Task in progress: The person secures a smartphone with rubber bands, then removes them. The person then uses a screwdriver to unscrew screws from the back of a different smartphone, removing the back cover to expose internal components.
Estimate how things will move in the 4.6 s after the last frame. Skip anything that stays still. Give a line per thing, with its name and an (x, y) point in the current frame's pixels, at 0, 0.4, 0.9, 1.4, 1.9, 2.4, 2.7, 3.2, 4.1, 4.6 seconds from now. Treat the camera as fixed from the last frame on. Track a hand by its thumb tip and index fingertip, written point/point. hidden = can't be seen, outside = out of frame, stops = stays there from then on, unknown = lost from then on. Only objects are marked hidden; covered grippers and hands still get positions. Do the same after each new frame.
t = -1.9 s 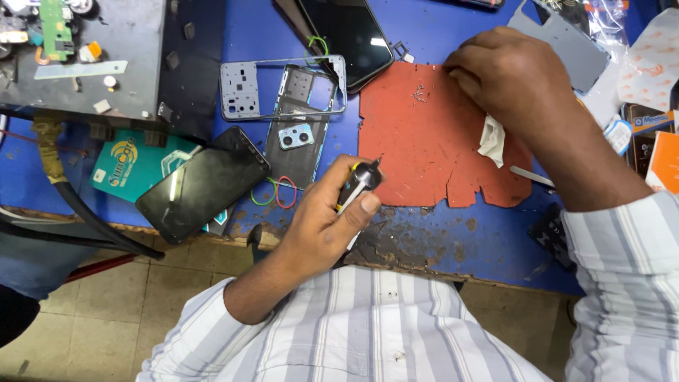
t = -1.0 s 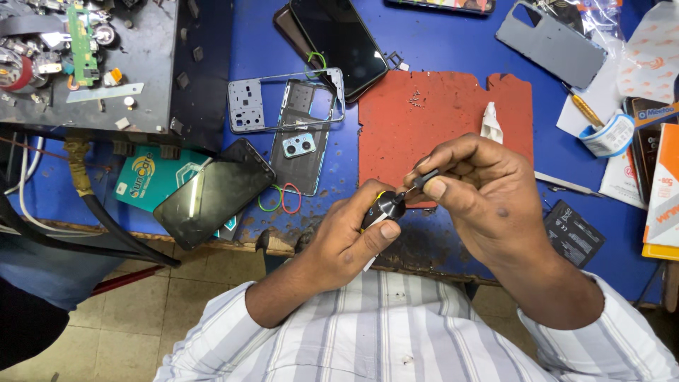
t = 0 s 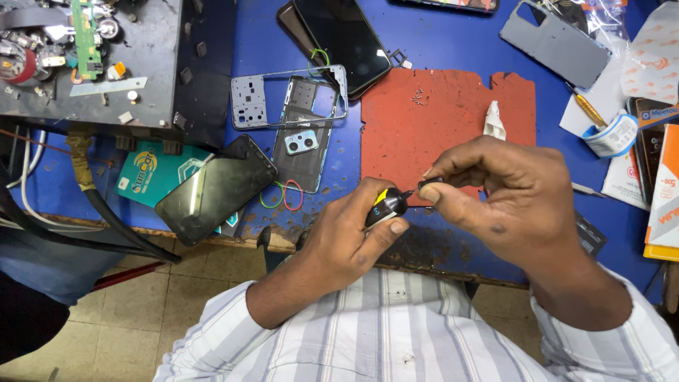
glue tube with black shoulder: (384, 211) (367, 212) (354, 86) (252, 55) stops
black smartphone body: (216, 190) (216, 190) (216, 190) (218, 190) (330, 166) (360, 210) (369, 215) (377, 208) (499, 189) (439, 168)
phone display panel with gold backing: hidden hidden hidden hidden hidden hidden hidden hidden (502, 185) (529, 185)
left hand: (404, 222)/(394, 196) (369, 228)/(383, 195) (256, 204)/(210, 160) (243, 220)/(197, 161) (350, 211)/(288, 137) (351, 209)/(352, 185) (352, 216)/(351, 204) (371, 208)/(368, 192) (521, 251)/(524, 145) (446, 196)/(403, 116)
right hand: (433, 191)/(437, 174) (406, 213)/(403, 164) (366, 117)/(374, 106) (311, 53)/(308, 41) (388, 209)/(381, 180) (381, 218)/(414, 164) (394, 231)/(413, 203) (406, 226)/(419, 190) (441, 231)/(455, 190) (489, 215)/(549, 145)

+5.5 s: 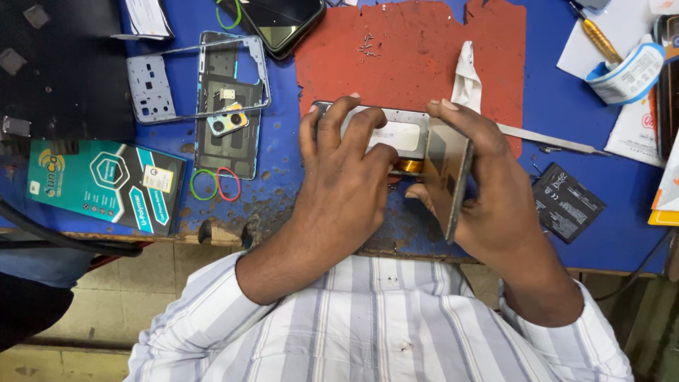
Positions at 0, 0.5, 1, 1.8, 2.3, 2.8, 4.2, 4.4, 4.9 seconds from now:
phone display panel with gold backing: (448, 175) (514, 72) (481, 18) stops
yellow precision screwdriver: (599, 39) (599, 39) (591, 34) outside outside outside (392, 127) (371, 101) (348, 102)
left hand: (381, 169)/(382, 164) (376, 159)/(377, 136) (359, 175)/(361, 100) (307, 138)/(302, 124) (280, 140)/(276, 156) (278, 133)/(283, 120) (314, 168)/(288, 121) (335, 179)/(326, 136) (315, 180)/(326, 136)
right hand: (409, 191)/(449, 108) (451, 139)/(528, 39) (616, 31)/(625, 24) (470, 2)/outside (435, 1)/outside (441, 11)/outside (365, 128)/(388, 92) (343, 105)/(343, 82) (304, 103)/(306, 81)

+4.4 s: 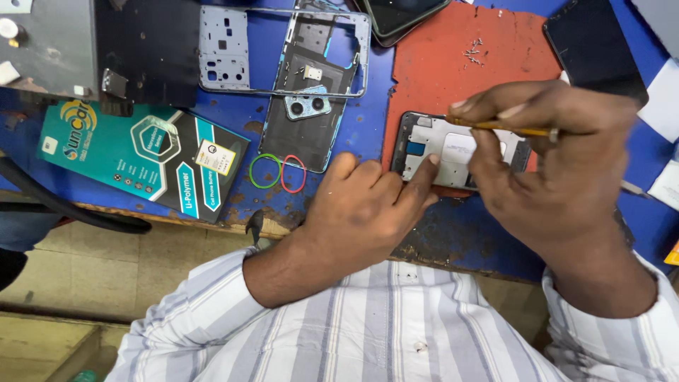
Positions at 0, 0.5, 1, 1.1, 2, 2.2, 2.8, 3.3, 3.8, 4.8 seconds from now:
yellow precision screwdriver: (504, 127) (468, 119) (467, 107) (459, 105) (452, 105) (441, 109) (585, 29) (593, 92) (510, 176) (504, 192)
left hand: (428, 196)/(435, 151) (398, 191)/(422, 148) (396, 192)/(420, 148) (396, 192)/(420, 149) (397, 193)/(418, 152) (396, 191)/(418, 152) (389, 182)/(406, 157) (402, 174)/(400, 147) (412, 189)/(403, 177) (411, 186)/(401, 179)
right hand: (478, 127)/(519, 113) (429, 116)/(459, 98) (422, 107)/(472, 80) (419, 111)/(467, 85) (415, 115)/(458, 93) (406, 111)/(437, 92) (550, 54)/outside (541, 110)/(619, 87) (480, 174)/(549, 169) (474, 188)/(543, 182)

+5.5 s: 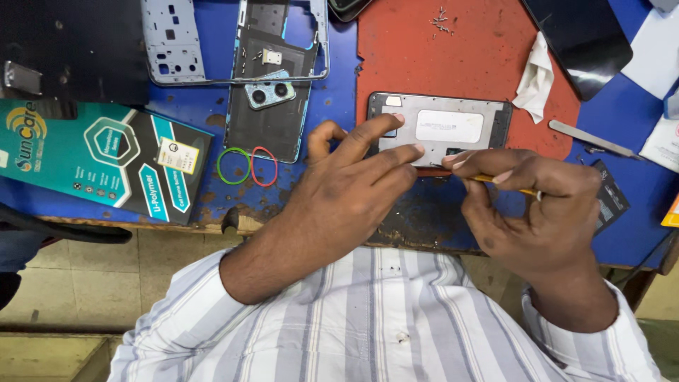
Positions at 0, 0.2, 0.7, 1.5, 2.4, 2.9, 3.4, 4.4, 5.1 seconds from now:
black smartphone body: (439, 132) (439, 132) (439, 134) (435, 132) (441, 137) (448, 139) (448, 139) (453, 139) (445, 143)
yellow precision screwdriver: (499, 183) (491, 181) (502, 175) hidden (579, 180) (570, 221) (562, 220) (539, 184) (551, 186)
left hand: (401, 188)/(405, 178) (402, 187)/(403, 178) (402, 185)/(405, 174) (394, 184)/(407, 175) (415, 187)/(423, 176) (465, 200)/(466, 188) (480, 200)/(479, 187) (453, 181)/(486, 110) (448, 187)/(472, 120)
right hand: (471, 173)/(504, 180) (459, 173)/(493, 175) (452, 176)/(496, 171) (440, 192)/(455, 178) (525, 172)/(589, 165) (528, 214)/(612, 212) (526, 216)/(595, 210) (524, 190)/(571, 185) (519, 176)/(558, 178)

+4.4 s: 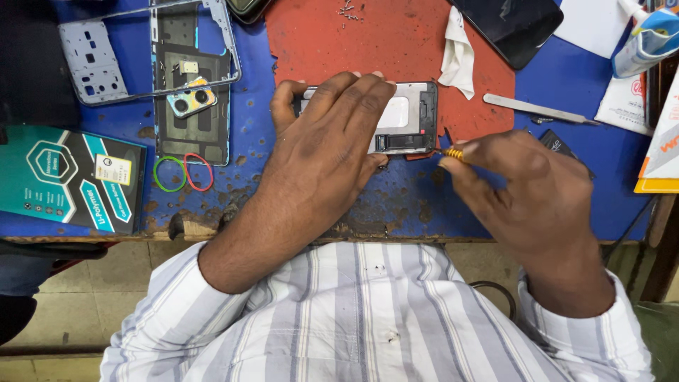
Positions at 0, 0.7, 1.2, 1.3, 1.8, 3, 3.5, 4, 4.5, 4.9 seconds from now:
black smartphone body: (367, 120) (358, 125) (355, 125) (355, 125) stops
yellow precision screwdriver: (462, 156) (465, 155) (451, 154) (476, 153) (452, 151) outside outside (458, 7) (466, 119) (443, 150)
left hand: (381, 163)/(386, 86) (374, 170)/(374, 98) (372, 170)/(370, 102) (372, 170)/(370, 103) (372, 169)/(369, 106) (300, 122)/(312, 100) (315, 105)/(312, 96) (324, 111)/(318, 94) (361, 143)/(346, 134) (359, 148)/(345, 137)
right hand: (452, 165)/(487, 153) (436, 150)/(467, 146) (440, 160)/(468, 149) (438, 152)/(476, 140) (435, 153)/(461, 148) (427, 0)/outside (418, 7)/outside (423, 32)/outside (432, 124)/(504, 99) (410, 150)/(476, 129)

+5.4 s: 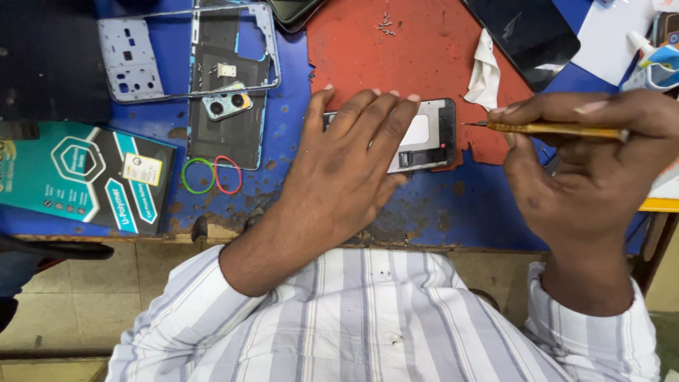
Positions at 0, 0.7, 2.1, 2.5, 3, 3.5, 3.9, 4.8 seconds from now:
yellow precision screwdriver: (552, 129) (511, 115) (503, 106) (494, 111) (516, 79) outside (533, 71) (508, 145)
left hand: (401, 185)/(410, 97) (388, 187)/(407, 94) (390, 185)/(402, 93) (390, 187)/(402, 95) (388, 179)/(410, 96) (376, 132)/(377, 99) (389, 136)/(380, 94) (398, 150)/(391, 139)
right hand: (513, 122)/(580, 115) (484, 116)/(533, 95) (458, 103)/(494, 87) (462, 110)/(505, 94) (480, 81)/(524, 40) outside (488, 87)/(550, 65) (485, 146)/(554, 137)

